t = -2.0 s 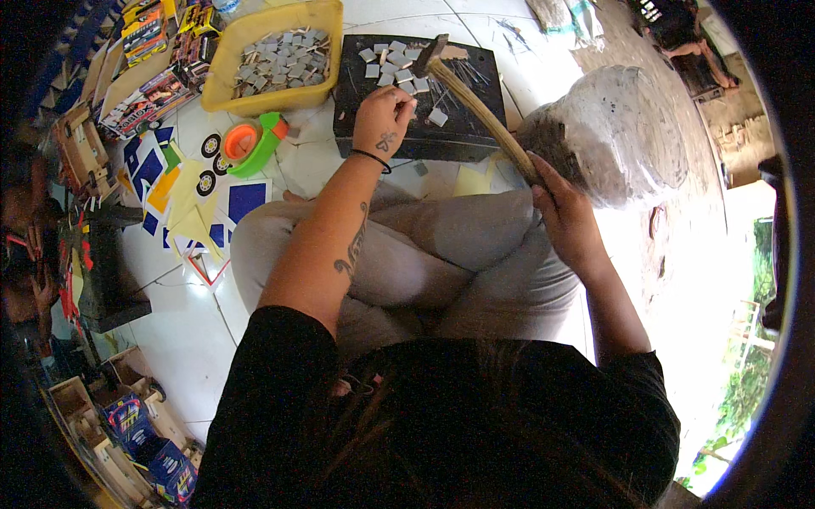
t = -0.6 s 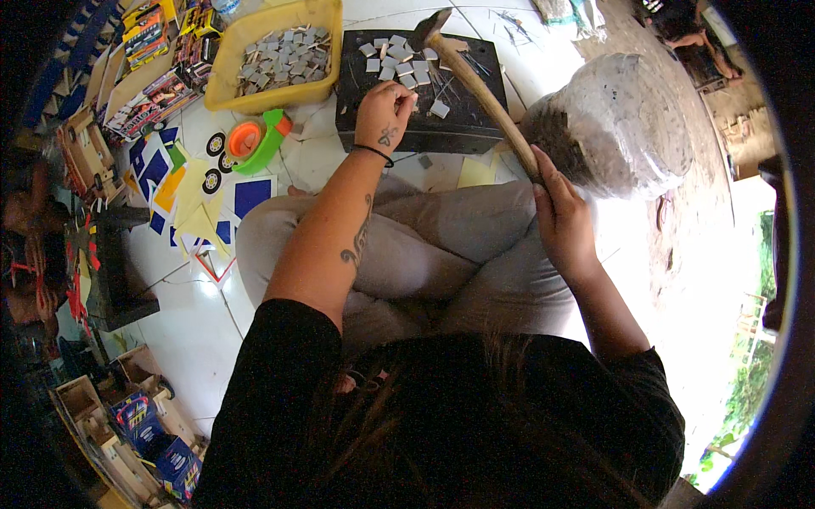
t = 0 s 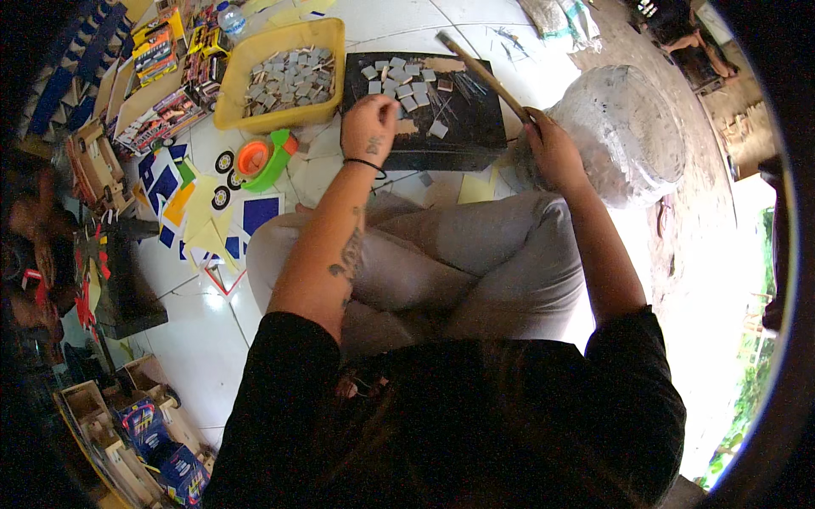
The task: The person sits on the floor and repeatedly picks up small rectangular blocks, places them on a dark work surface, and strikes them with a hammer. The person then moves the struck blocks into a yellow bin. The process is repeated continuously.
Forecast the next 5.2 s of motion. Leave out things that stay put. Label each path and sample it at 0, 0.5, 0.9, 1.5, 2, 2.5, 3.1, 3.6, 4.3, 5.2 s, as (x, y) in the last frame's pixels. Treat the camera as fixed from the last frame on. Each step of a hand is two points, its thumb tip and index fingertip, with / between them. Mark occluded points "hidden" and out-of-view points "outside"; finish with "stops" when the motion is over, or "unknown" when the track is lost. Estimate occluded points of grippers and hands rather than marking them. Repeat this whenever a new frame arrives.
wooden-handled hammer: (502, 92) (461, 75) (492, 111) (492, 111) (492, 111) (492, 111) (483, 99) (497, 127) (484, 148) (487, 140)
small gray block: hidden (387, 99) (382, 101) (411, 125) stops
thin metal nail: hidden hidden hidden (433, 111) (412, 116) (412, 117) hidden hidden hidden hidden
left hand: (393, 104)/(388, 105) (374, 94)/(359, 92) (393, 105)/(383, 99) (411, 129)/(403, 120) (410, 132)/(402, 124) (413, 132)/(404, 125) (415, 120)/(409, 119) (411, 120)/(408, 120) (412, 119)/(408, 119) (417, 118)/(411, 118)
right hand: (528, 128)/(527, 111) (460, 110)/(451, 96) (449, 106)/(451, 99) (438, 104)/(441, 104) (416, 115)/(421, 112) (417, 113)/(422, 112) (485, 119)/(486, 91) (537, 179)/(530, 153) (533, 210)/(527, 175) (534, 202)/(527, 167)

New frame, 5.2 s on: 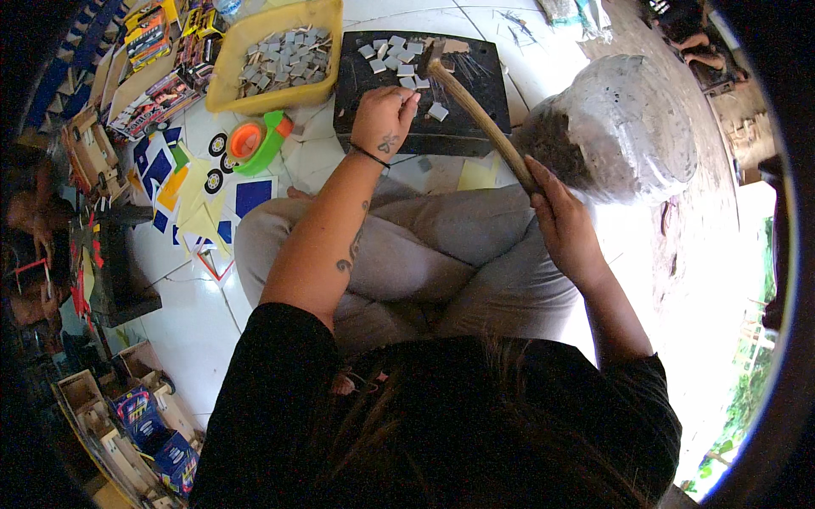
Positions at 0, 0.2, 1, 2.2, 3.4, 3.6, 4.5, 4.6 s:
wooden-handled hammer: (489, 125) (487, 114) (492, 116) (504, 88) stops
small gray block: (415, 109) (414, 112) (413, 113) (372, 88) hidden hidden hidden hidden
thin metal nail: hidden hidden hidden hidden hidden (447, 84) (414, 92) (413, 92)
left hand: (416, 99)/(410, 99) (415, 102)/(409, 101) (413, 106)/(409, 102) (374, 87)/(368, 90) (407, 100)/(401, 91) (412, 100)/(404, 94) (415, 107)/(403, 97) (415, 106)/(404, 97)
right hand: (537, 193)/(531, 155) (539, 196)/(532, 151) (536, 212)/(528, 166) (521, 118)/(522, 96) (456, 85)/(461, 81) (449, 85)/(451, 84) (419, 88)/(422, 86) (419, 88)/(422, 86)

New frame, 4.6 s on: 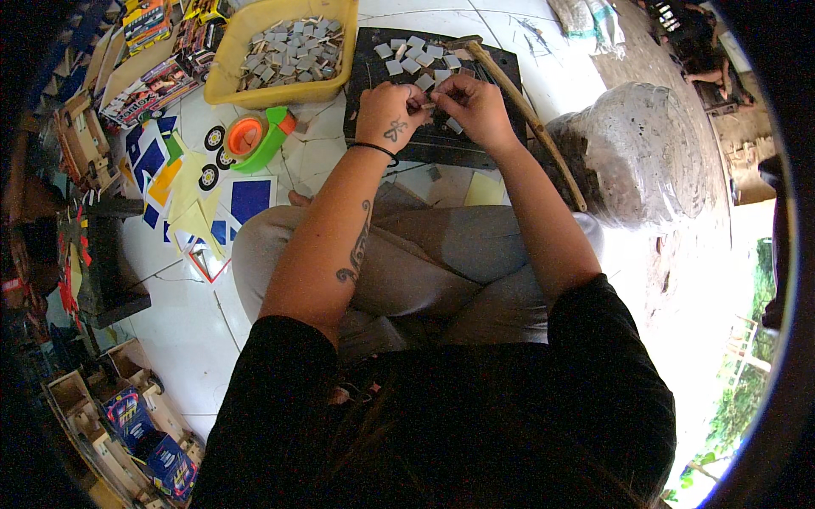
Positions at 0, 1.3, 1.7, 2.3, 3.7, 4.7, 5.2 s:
wooden-handled hammer: (528, 115) (512, 138) (515, 143) (512, 137) (535, 117) stops
small gray block: hidden (424, 81) (424, 81) (424, 81) (424, 84) (437, 105) (437, 105)
left hand: (430, 114)/(419, 103) (433, 103)/(427, 105) (432, 103)/(423, 103) (432, 104)/(422, 103) (426, 90)/(423, 80) (438, 112)/(430, 99) (435, 112)/(429, 97)
right hand: (437, 95)/(439, 93) (551, 211)/(552, 175) (552, 220)/(553, 181) (547, 219)/(550, 183) (477, 101)/(483, 91) (446, 94)/(453, 93) (448, 94)/(452, 92)

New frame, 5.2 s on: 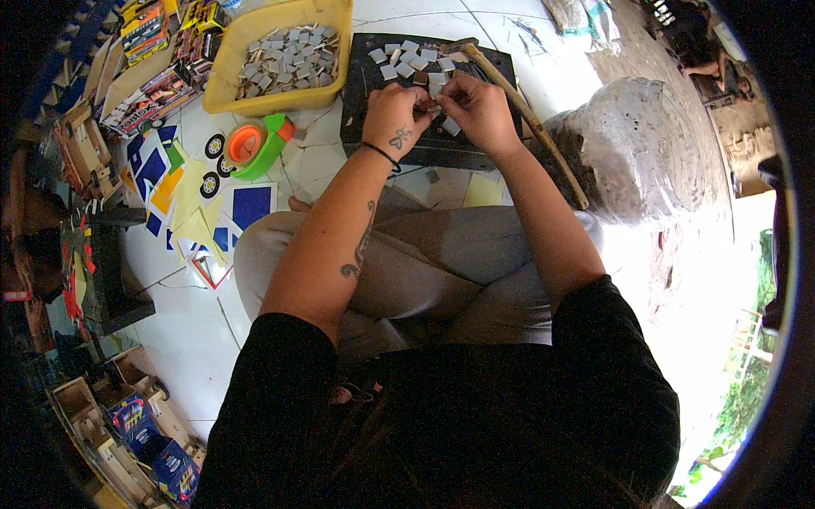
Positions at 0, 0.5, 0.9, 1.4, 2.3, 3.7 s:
wooden-handled hammer: (530, 117) (530, 117) (527, 93) (516, 144) (505, 153) (519, 114)
left hand: (431, 115)/(425, 100) (439, 107)/(431, 104) (441, 104)/(429, 103) (438, 105)/(429, 106) (438, 106)/(429, 105) (454, 122)/(447, 112)
right hand: (442, 97)/(447, 95) (472, 99)/(482, 75) (549, 139)/(550, 117) (556, 228)/(559, 187) (544, 226)/(546, 188) (478, 95)/(482, 89)

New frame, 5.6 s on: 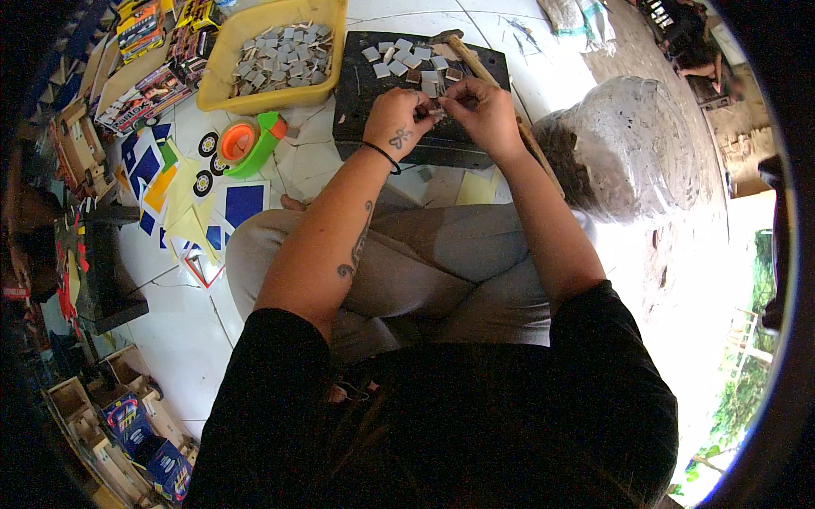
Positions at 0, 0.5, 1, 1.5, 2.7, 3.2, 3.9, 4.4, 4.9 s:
wooden-handled hammer: (509, 108) (509, 108) (516, 91) (516, 149) (520, 94) (473, 58) (505, 100) stops
small gray block: (437, 113) (433, 103) (438, 109) (438, 109) (392, 83) hidden hidden hidden hidden
small gray block: hidden hidden hidden hidden hidden hidden (403, 97) (414, 103) (424, 100)
left hand: (438, 121)/(424, 110) (438, 109)/(430, 101) (438, 105)/(433, 103) (437, 105)/(433, 103) (386, 74)/(379, 73) (408, 73)/(409, 48) (412, 103)/(403, 92) (424, 109)/(417, 97) (425, 107)/(422, 96)
right hand: (445, 102)/(452, 99) (443, 97)/(450, 91) (529, 122)/(531, 96) (554, 237)/(558, 198) (534, 133)/(535, 108) (479, 87)/(482, 80) (466, 78)/(474, 72) (465, 97)/(477, 94) (473, 84)/(474, 86)

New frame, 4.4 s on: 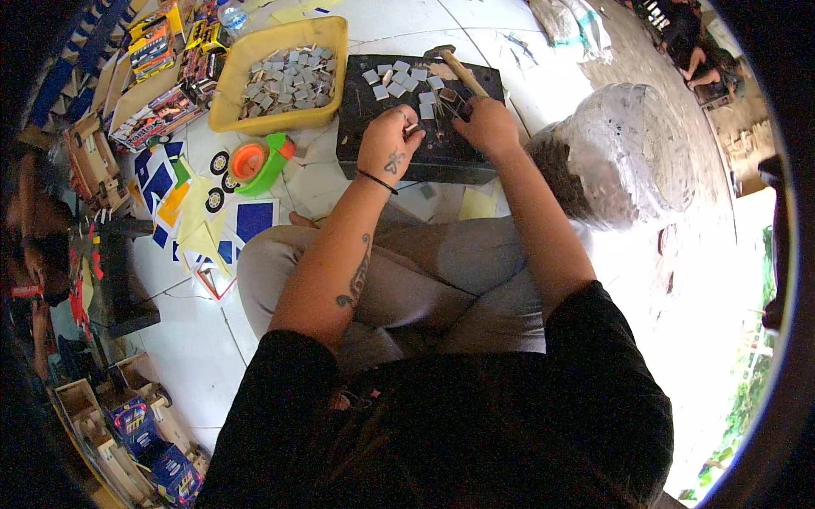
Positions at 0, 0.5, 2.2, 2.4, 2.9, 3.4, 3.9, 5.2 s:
wooden-handled hammer: (476, 89) (476, 89) (476, 89) (476, 89) (476, 89) (476, 89) (499, 125) (494, 176)
thin metal nail: hidden (463, 112) (425, 125) (425, 125) (431, 116) (424, 121) hidden hidden
right hand: (462, 119)/(474, 116) (469, 106)/(471, 107) (432, 120)/(437, 119) (431, 119)/(436, 117) (432, 116)/(440, 116) (430, 117)/(435, 113) (513, 143)/(519, 110) (540, 245)/(543, 205)

